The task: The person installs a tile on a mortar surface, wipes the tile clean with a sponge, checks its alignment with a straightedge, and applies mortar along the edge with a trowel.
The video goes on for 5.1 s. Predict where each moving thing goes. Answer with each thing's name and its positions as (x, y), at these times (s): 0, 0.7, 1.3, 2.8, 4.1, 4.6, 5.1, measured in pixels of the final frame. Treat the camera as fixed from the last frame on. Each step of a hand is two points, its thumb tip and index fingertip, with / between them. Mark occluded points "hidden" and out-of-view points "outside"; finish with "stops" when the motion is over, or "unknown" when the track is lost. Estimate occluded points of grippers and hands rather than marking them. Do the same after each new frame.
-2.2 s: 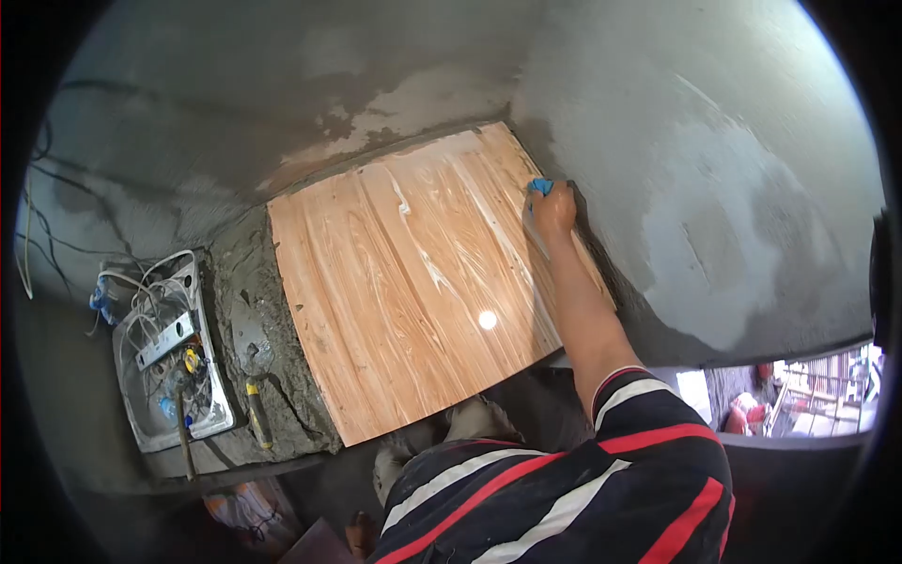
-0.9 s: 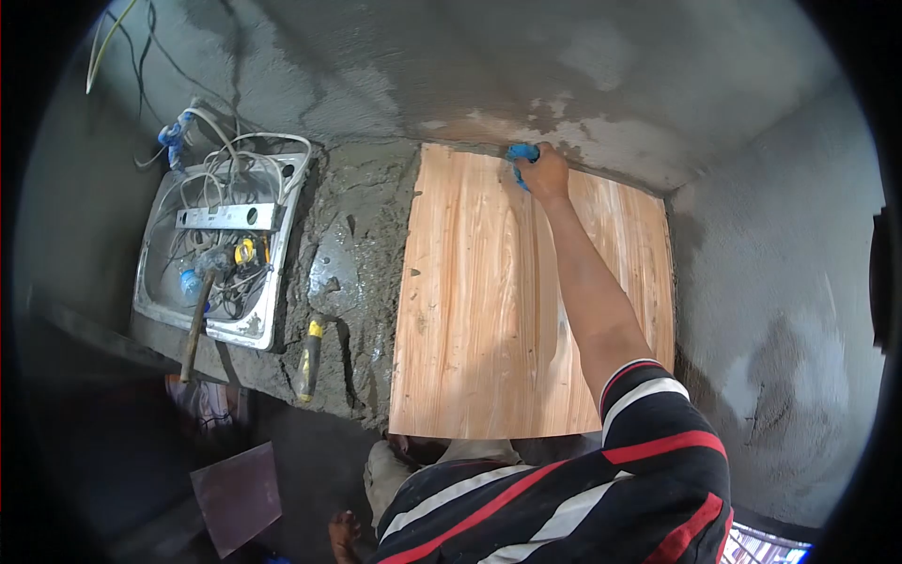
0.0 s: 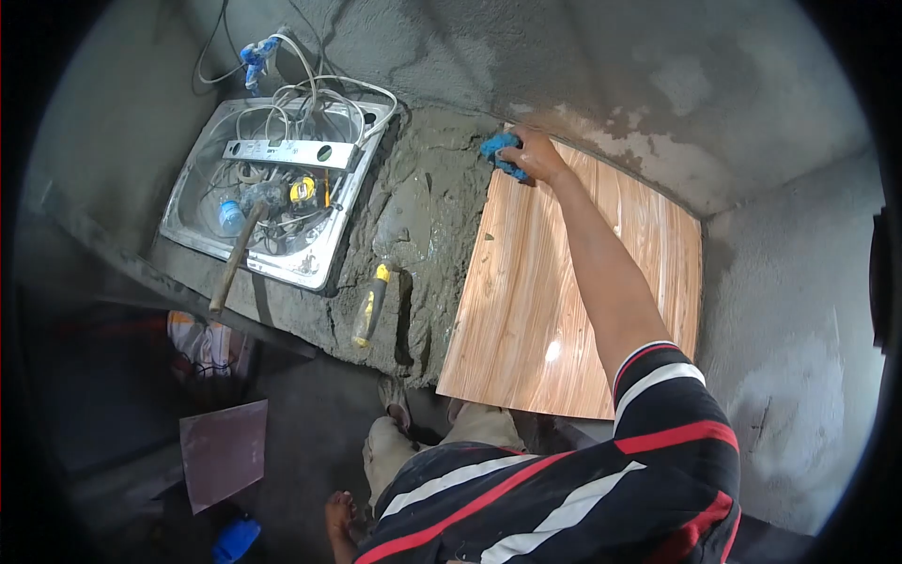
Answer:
blue sponge cloth: (502, 154) (460, 352) (371, 451) (666, 459) (575, 401) (693, 348) (699, 238)
left hand: (347, 493)/(347, 500) (311, 440)/(311, 436) (322, 463)/(334, 421) (531, 423)/(537, 415) (474, 481)/(491, 456) (364, 459)/(360, 451) (419, 492)/(415, 492)
right hand: (502, 152)/(508, 137) (463, 358)/(466, 339) (383, 452)/(377, 426) (668, 461)/(667, 462) (574, 419)/(593, 401) (691, 360)/(699, 356) (701, 248)/(707, 241)

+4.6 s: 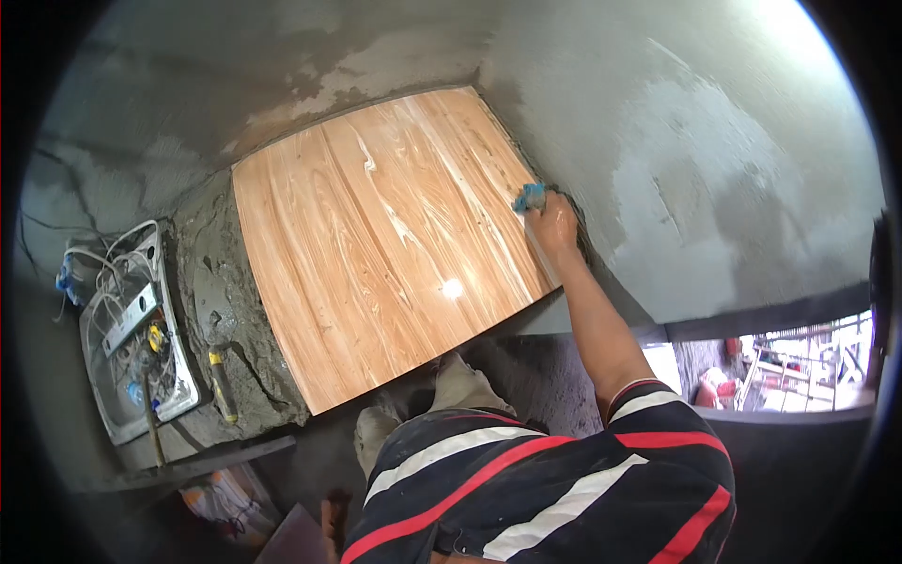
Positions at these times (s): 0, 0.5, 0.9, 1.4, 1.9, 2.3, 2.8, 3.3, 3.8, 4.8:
blue sponge cloth: (530, 199) (466, 102) (466, 125) (556, 316) (412, 345) (517, 283) (543, 218) (453, 106) (271, 240) (317, 397)
left hand: (353, 496)/(349, 491) (409, 494)/(409, 495) (399, 489)/(402, 492) (356, 482)/(351, 471) (400, 346)/(412, 323) (500, 329)/(495, 300) (358, 409)/(362, 367) (377, 515)/(379, 510) (411, 510)/(410, 505) (365, 521)/(368, 519)
right hand: (537, 212)/(544, 201) (475, 108)/(477, 98) (478, 124)/(475, 110) (568, 328)/(563, 312) (422, 347)/(433, 284) (527, 288)/(529, 267) (550, 224)/(559, 203) (456, 110)/(460, 98) (277, 227)/(262, 212) (328, 398)/(305, 390)

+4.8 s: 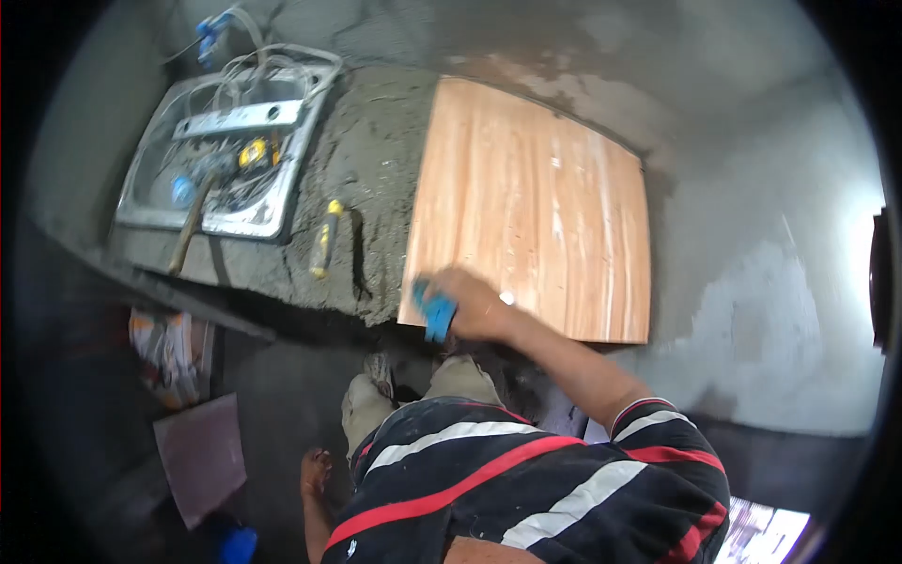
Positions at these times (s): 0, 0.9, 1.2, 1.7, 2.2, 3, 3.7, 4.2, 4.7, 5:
blue sponge cloth: (434, 307) (430, 322) (527, 271) (656, 347) (555, 234) (569, 191) (594, 133) (547, 107) (497, 248) (448, 306)
left hand: (327, 451)/(327, 451) (307, 425)/(306, 431) (311, 408)/(307, 411) (311, 396)/(310, 388) (318, 404)/(318, 411) (339, 413)/(340, 419) (346, 423)/(342, 419) (372, 454)/(373, 454) (331, 418)/(333, 421) (318, 405)/(316, 401)
right hand: (442, 314)/(429, 295) (441, 330)/(429, 297) (520, 279)/(539, 253) (655, 348)/(670, 344) (552, 239)/(560, 228) (584, 196)/(584, 190) (598, 134)/(602, 132) (547, 119)/(549, 95) (492, 260)/(497, 232) (455, 314)/(447, 283)

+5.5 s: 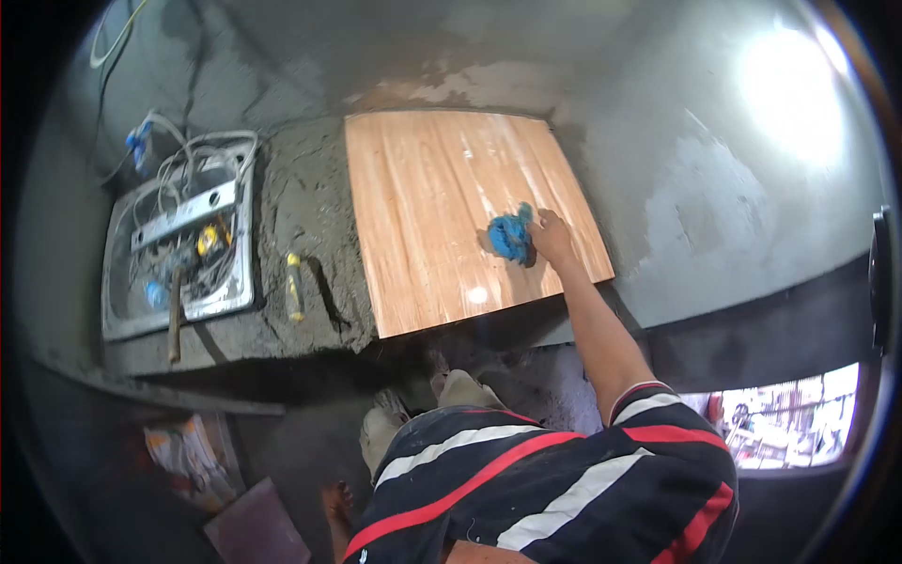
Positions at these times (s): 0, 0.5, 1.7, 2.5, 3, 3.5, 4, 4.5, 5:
blue sponge cloth: (512, 235) (420, 279) (370, 156) (384, 327) (527, 264) (597, 264) (543, 197) (444, 257) (250, 442)
left hand: (340, 479)/(343, 480) (325, 459)/(329, 459) (375, 471)/(376, 473) (290, 487)/(286, 480) (311, 472)/(307, 467) (321, 445)/(315, 447) (323, 448)/(325, 461) (325, 486)/(321, 484) (221, 485)/(235, 466)
right hand: (524, 221)/(529, 217) (424, 302)/(427, 264) (378, 154)/(373, 138) (394, 343)/(389, 320) (535, 275)/(542, 260) (603, 266)/(610, 257) (550, 201)/(556, 192) (460, 251)/(440, 230) (230, 445)/(228, 437)

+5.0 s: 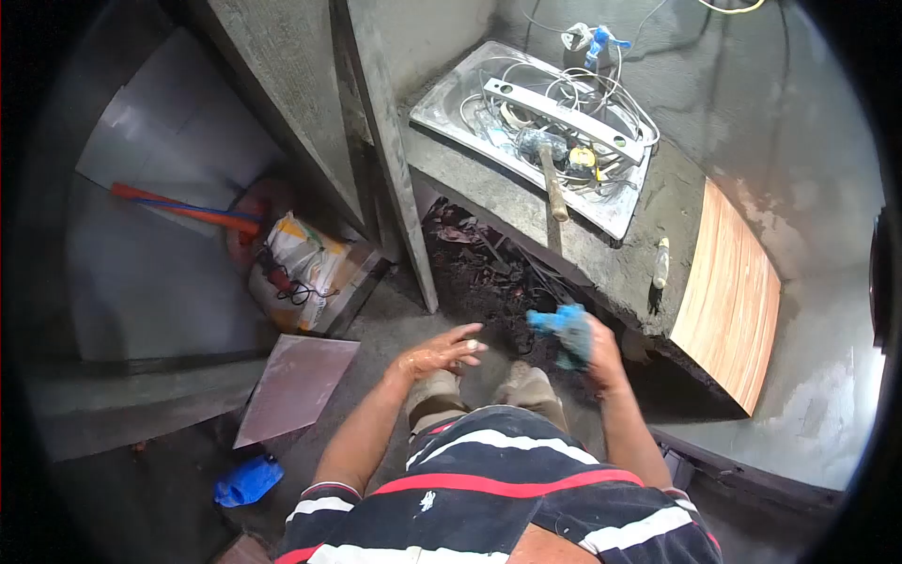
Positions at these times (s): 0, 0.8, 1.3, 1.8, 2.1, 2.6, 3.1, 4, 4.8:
blue sponge cloth: (564, 333) (462, 154) (446, 91) (435, 95) stops
large wood-grain tile: (733, 293) (733, 293) (733, 293) (733, 293) (733, 293) (733, 293) (730, 315) stops
left hand: (475, 342)/(479, 334) (464, 174)/(468, 135) (435, 82)/(438, 73) (471, 62)/(472, 42) (657, 111)/(659, 86) (766, 264)/(764, 250) (748, 242)/(743, 230) (759, 249)/(755, 231) (759, 252)/(758, 233)
right hand: (572, 324)/(561, 316) (588, 381)/(594, 375) (516, 466)/(513, 470) (504, 478)/(506, 476) (630, 443)/(621, 449) (737, 394)/(730, 396) (731, 390)/(723, 392) stops

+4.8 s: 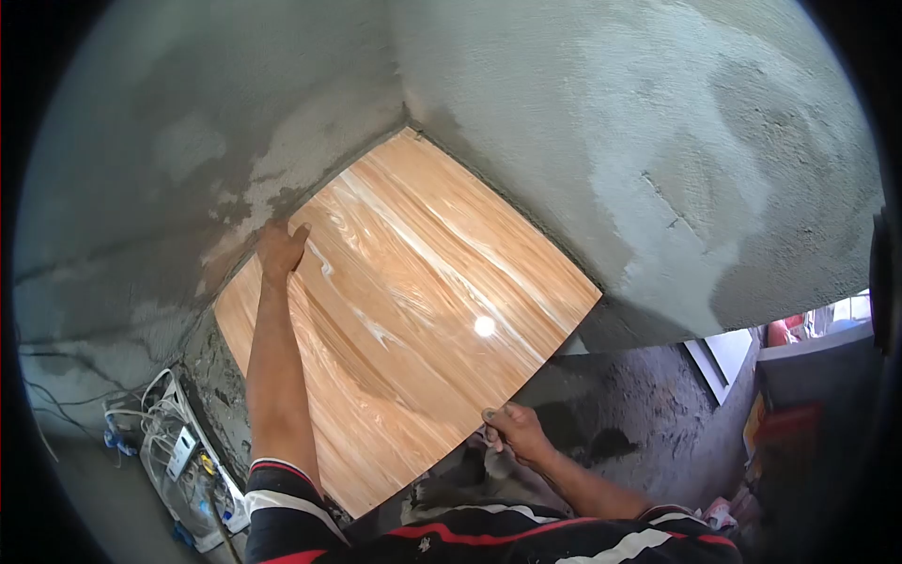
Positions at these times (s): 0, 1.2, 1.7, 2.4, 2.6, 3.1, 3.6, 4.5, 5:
large wood-grain tile: (399, 307) (405, 311) (406, 312) (378, 320) stops
left hand: (308, 226)/(285, 216) (307, 228)/(288, 218) (306, 231)/(286, 225) (382, 336)/(336, 304) (379, 335)/(339, 305) (378, 339)/(334, 307) (261, 479)/(313, 438) outside outside
right hand: (486, 412)/(487, 426) (496, 395)/(503, 418) (498, 395)/(503, 418) (544, 276)/(533, 288) (536, 265)/(547, 250) (531, 253)/(539, 244) (334, 479)/(313, 414) outside/(366, 563) (412, 547)/(430, 548)

